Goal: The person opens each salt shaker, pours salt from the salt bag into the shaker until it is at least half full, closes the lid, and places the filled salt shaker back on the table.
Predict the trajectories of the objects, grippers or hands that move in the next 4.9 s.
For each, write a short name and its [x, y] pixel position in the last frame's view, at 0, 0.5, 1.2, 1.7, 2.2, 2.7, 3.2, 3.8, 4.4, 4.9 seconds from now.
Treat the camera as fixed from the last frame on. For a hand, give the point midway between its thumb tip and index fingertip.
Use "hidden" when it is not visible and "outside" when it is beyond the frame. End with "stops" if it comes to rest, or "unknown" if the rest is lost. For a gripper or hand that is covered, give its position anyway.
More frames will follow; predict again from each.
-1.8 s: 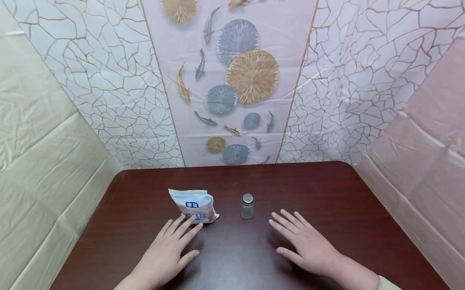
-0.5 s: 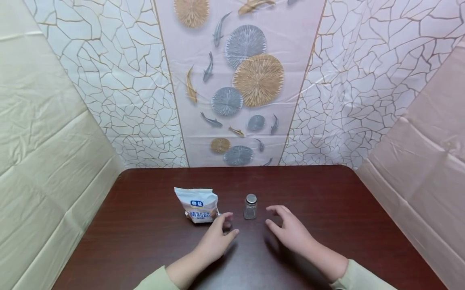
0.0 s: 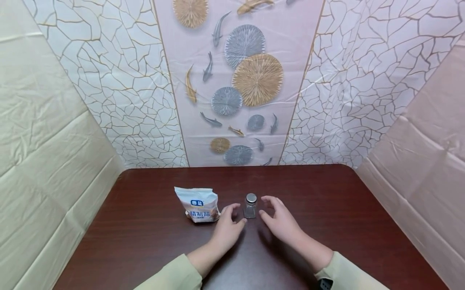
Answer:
left hand: [247, 211] [252, 205] [256, 202] [257, 203] [256, 204] stops
right hand: [265, 204] [259, 199] [253, 196] stops

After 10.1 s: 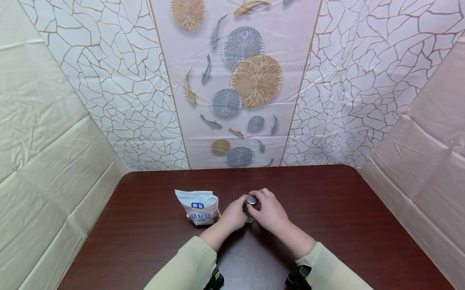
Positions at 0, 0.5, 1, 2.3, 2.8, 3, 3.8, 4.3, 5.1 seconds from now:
round metal shaker lid: [252, 200] [252, 198] [260, 197] [271, 212] stops
left hand: [256, 208] [256, 209] [256, 209] [256, 208] [256, 209] [256, 209] [256, 208] [251, 209] [242, 225]
right hand: [253, 199] [253, 197] [261, 196] [272, 211] stops

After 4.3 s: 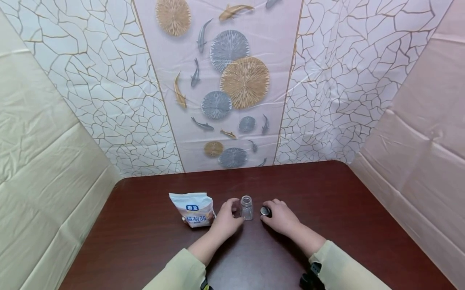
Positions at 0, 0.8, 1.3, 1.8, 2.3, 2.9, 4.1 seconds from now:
left hand: [246, 208] [236, 224] [217, 229] [202, 228] [191, 223] [187, 214] [190, 213]
right hand: [266, 209] [267, 208] [264, 213] [254, 214] [232, 205] [211, 193] [198, 196]

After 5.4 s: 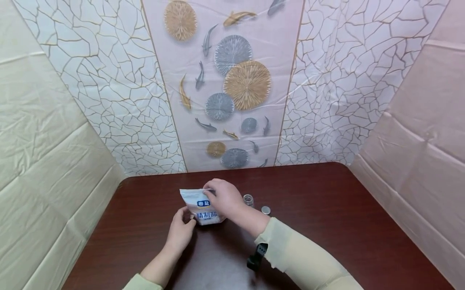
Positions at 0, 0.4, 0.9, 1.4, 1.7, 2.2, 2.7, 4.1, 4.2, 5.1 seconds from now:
white and blue salt bag: [203, 206] [205, 203] [205, 202] [206, 200] [208, 199] [212, 198] [214, 197] [219, 195] stops
left hand: [197, 212] [198, 214] [208, 215] [214, 212] [214, 211] [211, 208] [209, 206] [207, 202] [207, 201] [206, 197]
right hand: [208, 191] [211, 186] [211, 185] [212, 184] [215, 183] [222, 181] [226, 181] [239, 182] [240, 182] [244, 183]

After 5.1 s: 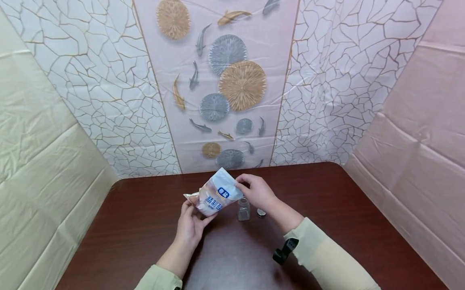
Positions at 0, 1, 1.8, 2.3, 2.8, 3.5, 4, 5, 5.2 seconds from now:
left hand: [202, 199] [200, 196] [200, 193] [200, 193] [199, 193] [199, 191] [199, 190] stops

